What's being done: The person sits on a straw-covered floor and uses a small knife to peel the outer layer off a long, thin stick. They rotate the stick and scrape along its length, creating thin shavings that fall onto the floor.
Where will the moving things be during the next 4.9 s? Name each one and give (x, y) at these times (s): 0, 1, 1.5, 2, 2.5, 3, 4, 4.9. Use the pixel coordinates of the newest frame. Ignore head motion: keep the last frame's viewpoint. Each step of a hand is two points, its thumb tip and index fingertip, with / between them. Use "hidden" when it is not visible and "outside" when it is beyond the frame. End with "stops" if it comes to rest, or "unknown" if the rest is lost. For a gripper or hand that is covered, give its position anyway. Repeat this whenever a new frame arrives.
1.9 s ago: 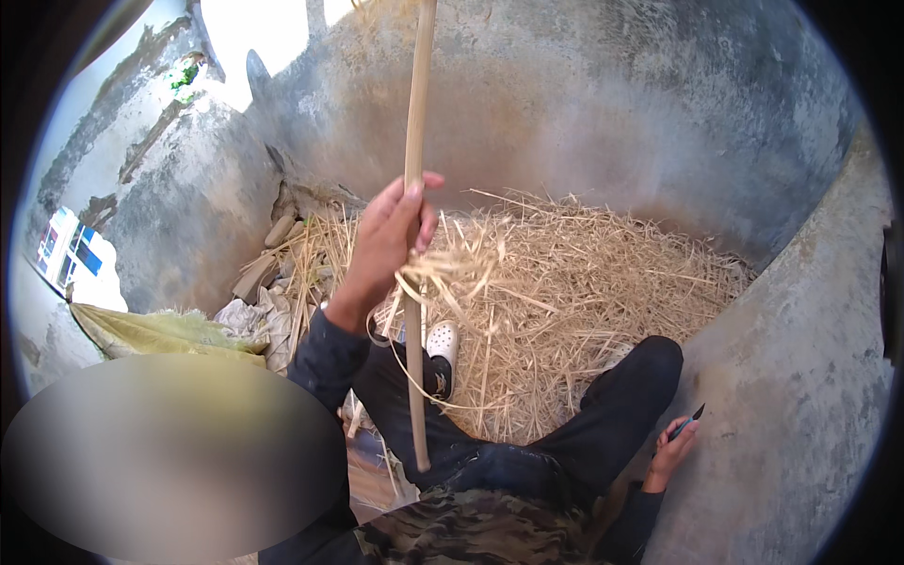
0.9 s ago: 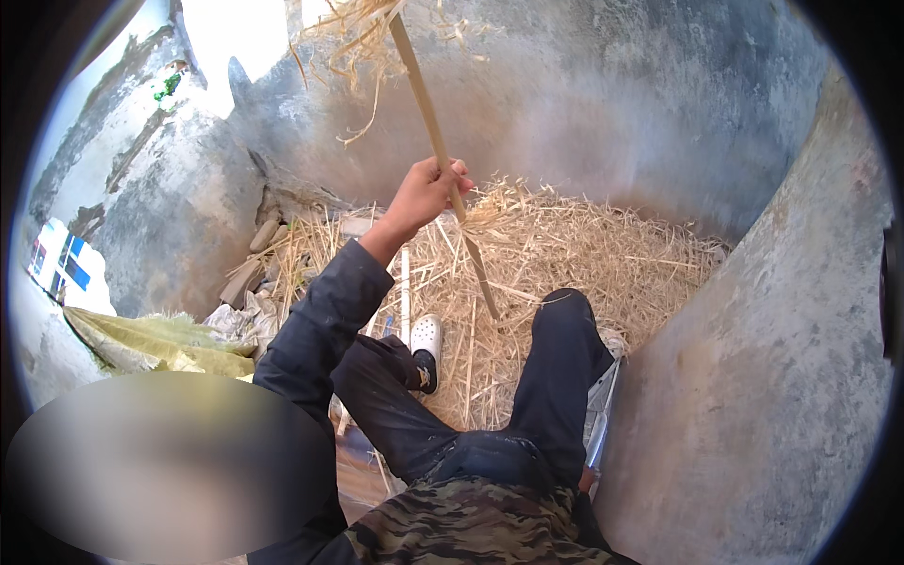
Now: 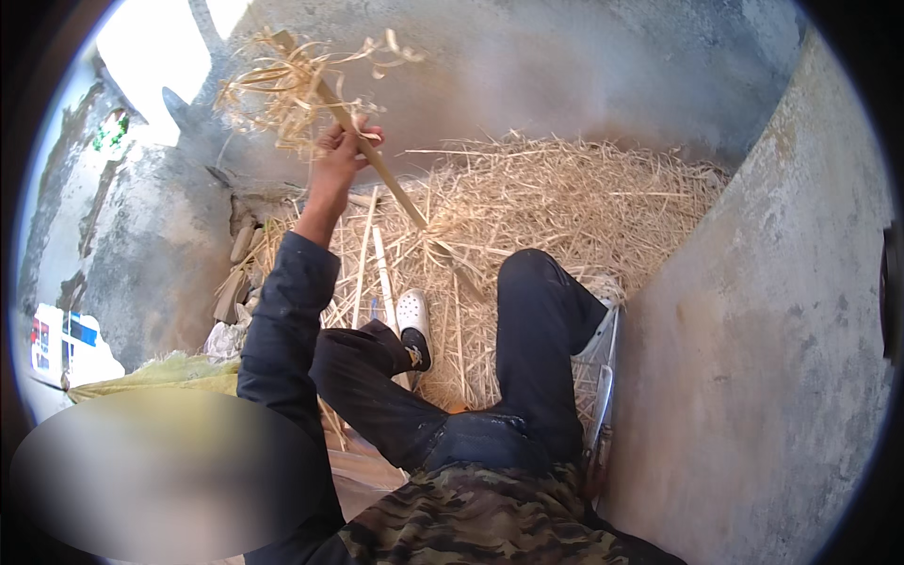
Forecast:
long bamboo strip with curly shavings: (362, 144) (353, 138) (375, 164) (390, 150) (393, 162) (394, 164) (386, 163) (380, 167)
long knife with wooden handle: (600, 421) (598, 393) (431, 266) (426, 274) (418, 219) (427, 274) (428, 273) (420, 277)
left hand: (357, 122)/(367, 122) (351, 115)/(350, 99) (370, 136)/(363, 126) (388, 125)/(390, 127) (381, 139)/(375, 133) (387, 156)/(377, 144) (382, 139)/(379, 124) (376, 145)/(369, 128)
right hand: (579, 460)/(590, 463) (600, 455)/(605, 459) (468, 349)/(481, 353) (464, 349)/(470, 350) (454, 333)/(463, 340) (455, 338)/(462, 343) (469, 345)/(475, 346) (470, 357)/(477, 358)

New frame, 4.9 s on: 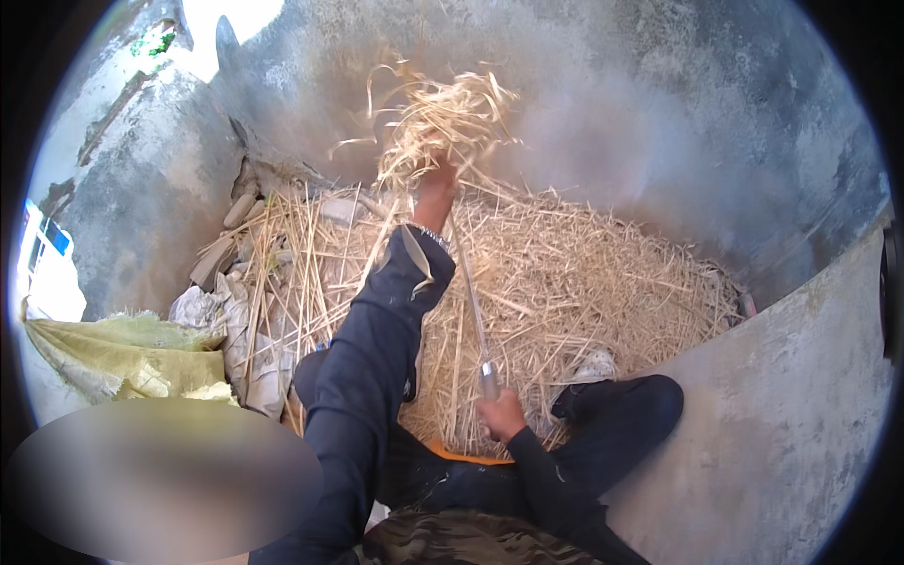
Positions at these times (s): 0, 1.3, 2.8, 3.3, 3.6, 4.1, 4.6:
long bamboo strip with curly shavings: (446, 195) (460, 173) (431, 205) (423, 190) (419, 226) (424, 221) (464, 209)
long knife with wooden handle: (480, 332) (508, 320) (501, 274) (462, 290) (470, 342) (466, 319) (484, 339)
left hand: (449, 170)/(450, 150) (473, 162)/(470, 140) (430, 163)/(427, 139) (423, 164)/(429, 140) (398, 198)/(405, 175) (395, 212)/(409, 193) (459, 229)/(461, 211)
right hand: (478, 407)/(484, 408) (499, 390)/(501, 384) (466, 370)/(468, 374) (455, 372)/(457, 373) (464, 386)/(471, 390) (461, 395)/(467, 401) (473, 401)/(477, 410)

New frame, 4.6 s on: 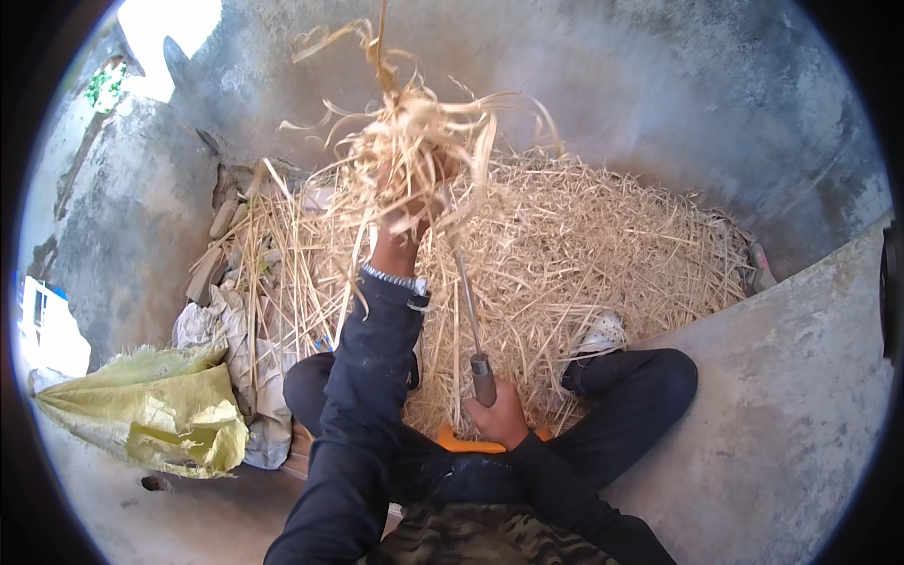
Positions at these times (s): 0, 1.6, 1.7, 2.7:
long bamboo strip with curly shavings: (427, 191) (416, 173) (412, 174) (395, 196)
long knife with wooden handle: (473, 325) (481, 320) (476, 313) (451, 307)
left hand: (423, 214)/(424, 192) (411, 109)/(414, 101) (413, 110)/(415, 103) (345, 144)/(377, 147)
right hand: (468, 393)/(474, 402) (482, 393)/(488, 393) (480, 391)/(487, 394) (451, 382)/(457, 385)

